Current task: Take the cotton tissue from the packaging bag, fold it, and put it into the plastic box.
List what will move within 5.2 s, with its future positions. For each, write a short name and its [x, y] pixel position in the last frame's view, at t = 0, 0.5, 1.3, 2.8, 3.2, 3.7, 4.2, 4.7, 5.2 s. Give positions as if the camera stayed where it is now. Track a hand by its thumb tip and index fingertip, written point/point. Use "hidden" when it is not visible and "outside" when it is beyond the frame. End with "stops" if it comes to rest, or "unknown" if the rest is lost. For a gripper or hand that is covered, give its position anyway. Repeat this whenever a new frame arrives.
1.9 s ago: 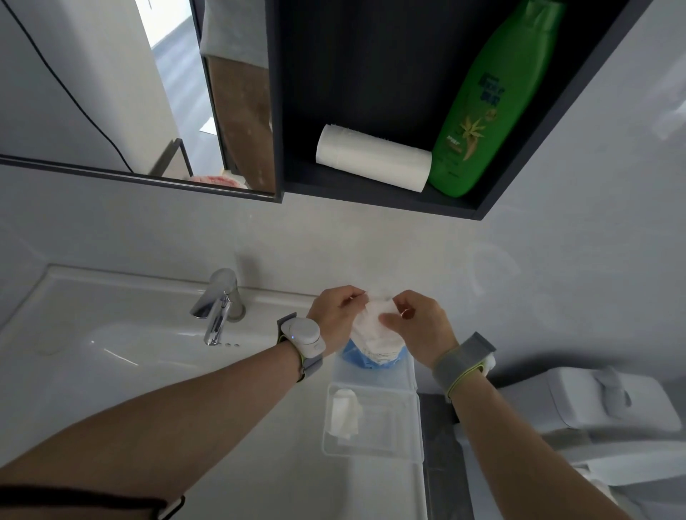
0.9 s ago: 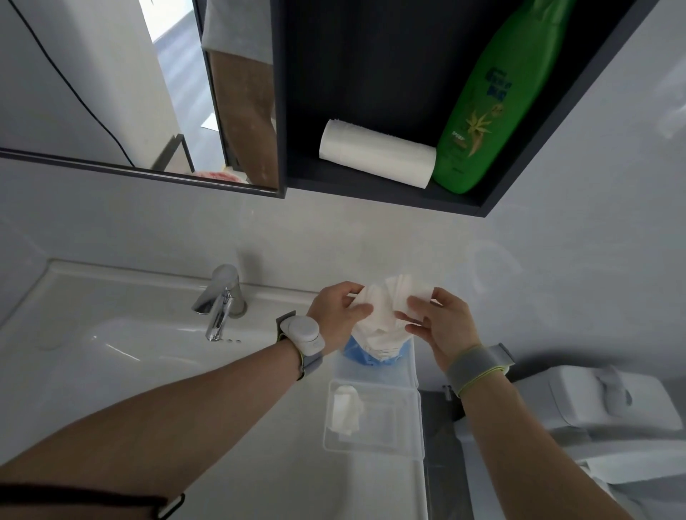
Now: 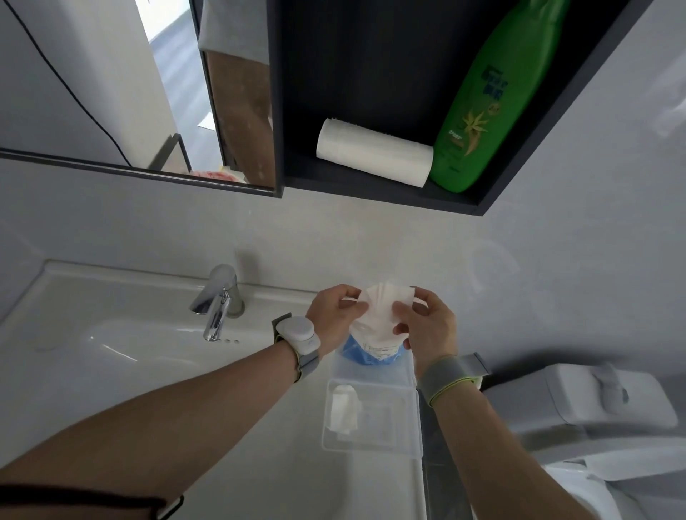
white cotton tissue: [386, 303] [389, 304] [388, 307] [391, 310] [387, 368] [368, 408] [365, 410] [363, 412] [371, 416]
left hand: [363, 304]/[365, 297] [362, 303]/[368, 298] [369, 298]/[372, 308] [375, 297]/[375, 312] [377, 324]/[377, 323] [375, 327]/[373, 326] [373, 327]/[375, 327] [371, 329]/[374, 328] [363, 331]/[374, 330]
right hand: [399, 303]/[403, 290] [402, 302]/[398, 293] [397, 303]/[400, 288] [399, 308]/[400, 314] [391, 364]/[392, 361] [382, 404]/[385, 414] [378, 406]/[383, 405] [364, 408]/[366, 400] [374, 382]/[374, 389]

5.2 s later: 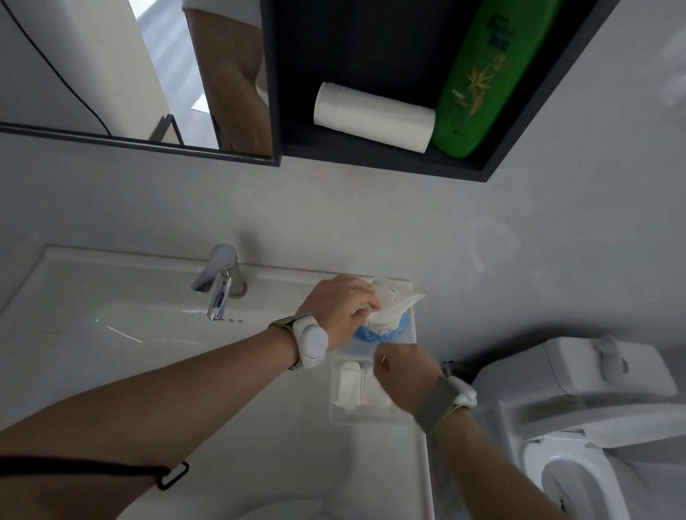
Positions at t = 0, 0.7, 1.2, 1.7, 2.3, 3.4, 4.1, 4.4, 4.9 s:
white and blue packaging bag: [387, 311] [376, 323] [374, 325] [378, 318] [380, 319] [384, 314] stops
white cotton tissue: hidden hidden hidden hidden [384, 291] [421, 339] [396, 387] stops
left hand: [366, 305]/[376, 305] [369, 316]/[377, 315] [361, 311]/[368, 309] [361, 309]/[365, 307] [364, 269]/[375, 300] [373, 298]/[371, 306] [376, 301]/[375, 308] [377, 302]/[376, 308] [372, 312]/[375, 312]
right hand: [378, 355]/[378, 362] [374, 291]/[376, 290] [365, 299]/[374, 305] [391, 292]/[392, 294] [406, 298]/[392, 284] [429, 337]/[423, 345] [407, 386]/[411, 385] [408, 387]/[410, 375] [399, 391]/[395, 388]

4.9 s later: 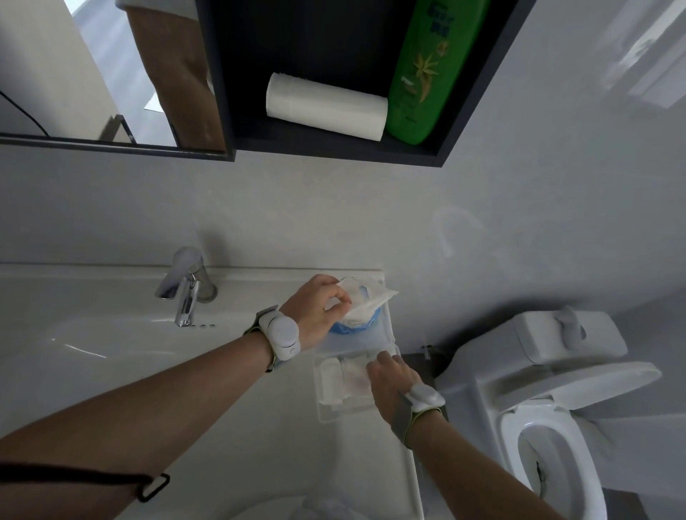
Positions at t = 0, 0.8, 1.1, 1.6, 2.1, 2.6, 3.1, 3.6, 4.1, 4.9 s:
white and blue packaging bag: [361, 305] [362, 303] [359, 305] [347, 311] [348, 310] [353, 315] [351, 315] [348, 313] [357, 315] [365, 308]
white cotton tissue: hidden hidden hidden hidden hidden hidden hidden hidden [354, 295] [354, 357]
left hand: [346, 303]/[348, 303] [345, 307]/[348, 307] [346, 308]/[349, 310] [342, 313]/[349, 315] [342, 317]/[351, 322] [341, 320]/[349, 325] [344, 320]/[351, 321] [343, 318]/[350, 320] stops
right hand: [377, 378]/[373, 376] [376, 368]/[371, 366] [387, 319]/[377, 316] [355, 296]/[349, 294] [333, 313]/[340, 308] [341, 314]/[349, 316] [353, 306]/[356, 307] [345, 311]/[357, 313] [368, 285]/[360, 278] [357, 356]/[358, 354]

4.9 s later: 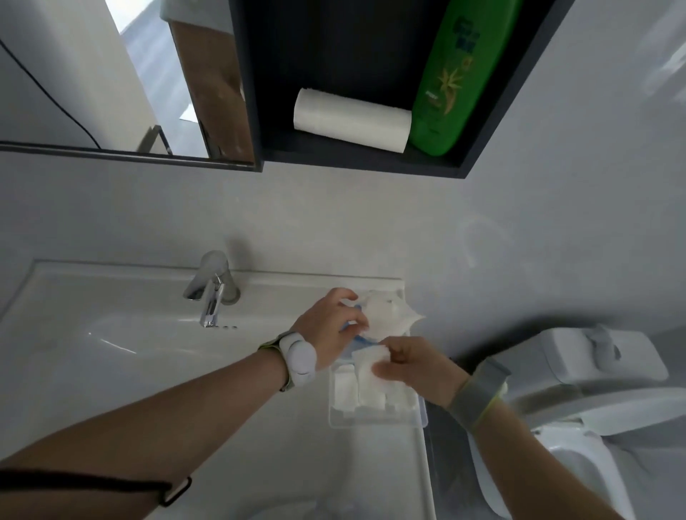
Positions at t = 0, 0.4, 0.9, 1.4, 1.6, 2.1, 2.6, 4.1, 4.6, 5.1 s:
white and blue packaging bag: [384, 317] [384, 318] [384, 318] [384, 316] [369, 318] [367, 321] [373, 325] [380, 322] [376, 309] [385, 320]
white cotton tissue: [371, 367] [348, 388] stops
white cotton tissue: hidden hidden hidden hidden hidden hidden hidden [389, 306] [393, 337] [371, 386]
right hand: [375, 365]/[376, 364] [355, 385]/[360, 390] [345, 380]/[358, 389] [365, 348]/[371, 359] [383, 317]/[385, 324] [373, 315]/[372, 309] [362, 319]/[369, 322] [399, 296]/[404, 304] [394, 332]/[394, 332] [379, 385]/[381, 393]

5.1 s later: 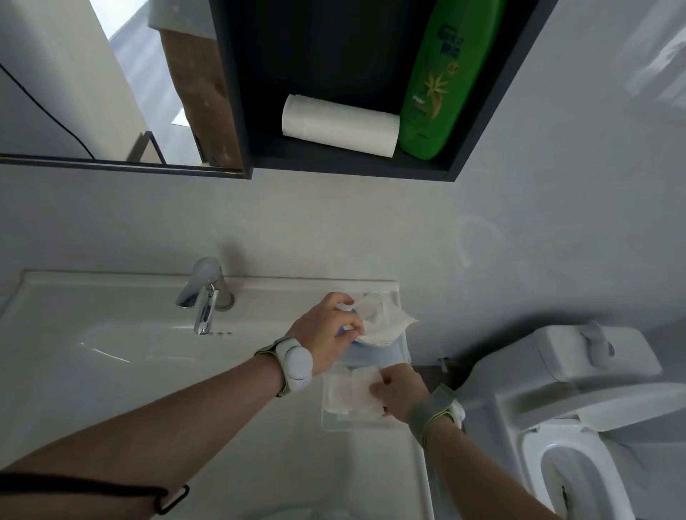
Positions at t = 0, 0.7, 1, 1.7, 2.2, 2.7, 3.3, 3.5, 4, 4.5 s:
white and blue packaging bag: [379, 323] [379, 321] [382, 323] [381, 322] [365, 325] [360, 326] stops
right hand: [375, 388]/[377, 396] [370, 375]/[386, 376] [358, 395]/[353, 376] [361, 387]/[356, 371] [376, 316]/[363, 311] [361, 325]/[361, 326] [363, 316]/[365, 317] [364, 312]/[367, 315] [365, 322]/[368, 332] [359, 318]/[358, 317]

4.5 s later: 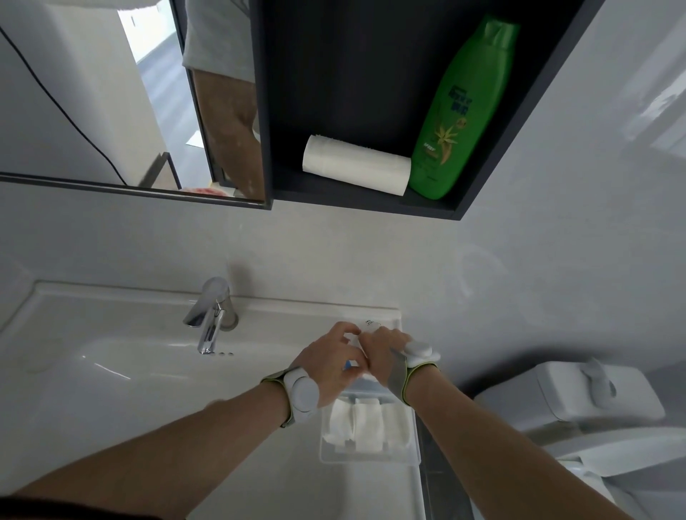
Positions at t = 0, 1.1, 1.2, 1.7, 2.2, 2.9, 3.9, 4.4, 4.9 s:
white and blue packaging bag: [361, 351] [372, 353] [371, 353] [378, 353] [373, 342] [370, 341] [376, 344] [380, 350] [384, 354]
white cotton tissue: hidden [386, 343] [390, 345] [403, 350] [380, 355] [373, 358] [387, 355] [412, 379] [394, 420]
left hand: [363, 365]/[365, 371] [361, 360]/[363, 363] [361, 360]/[362, 364] [361, 361]/[362, 366] [369, 361]/[368, 358] [370, 351]/[375, 340] [377, 339]/[373, 340] [374, 355]/[368, 353] [370, 362]/[367, 358]
right hand: [362, 345]/[361, 344] [407, 354]/[389, 327] [412, 352]/[401, 328] [418, 356]/[415, 349] [396, 353]/[392, 345] [390, 356]/[382, 350] [400, 348]/[394, 346] [424, 384]/[416, 380] [411, 413]/[395, 406]

